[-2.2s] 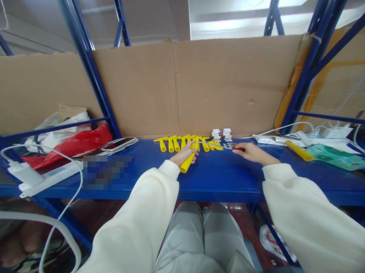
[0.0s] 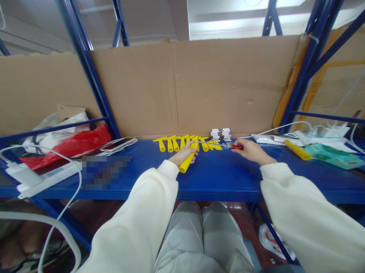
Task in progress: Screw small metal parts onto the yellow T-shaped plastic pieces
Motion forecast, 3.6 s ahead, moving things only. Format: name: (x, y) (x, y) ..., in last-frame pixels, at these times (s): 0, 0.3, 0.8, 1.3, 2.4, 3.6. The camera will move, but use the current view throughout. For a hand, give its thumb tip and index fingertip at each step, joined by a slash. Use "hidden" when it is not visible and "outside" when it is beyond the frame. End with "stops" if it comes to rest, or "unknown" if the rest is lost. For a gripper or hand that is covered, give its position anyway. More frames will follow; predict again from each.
small red screwdriver: (236, 147) (236, 146) (236, 147) (238, 141) (237, 143) (236, 140)
right hand: (232, 149)/(234, 147) (232, 147)/(231, 146) (233, 150)/(234, 145) (235, 143)/(234, 140) (237, 137)/(245, 140) (239, 134)/(243, 138)

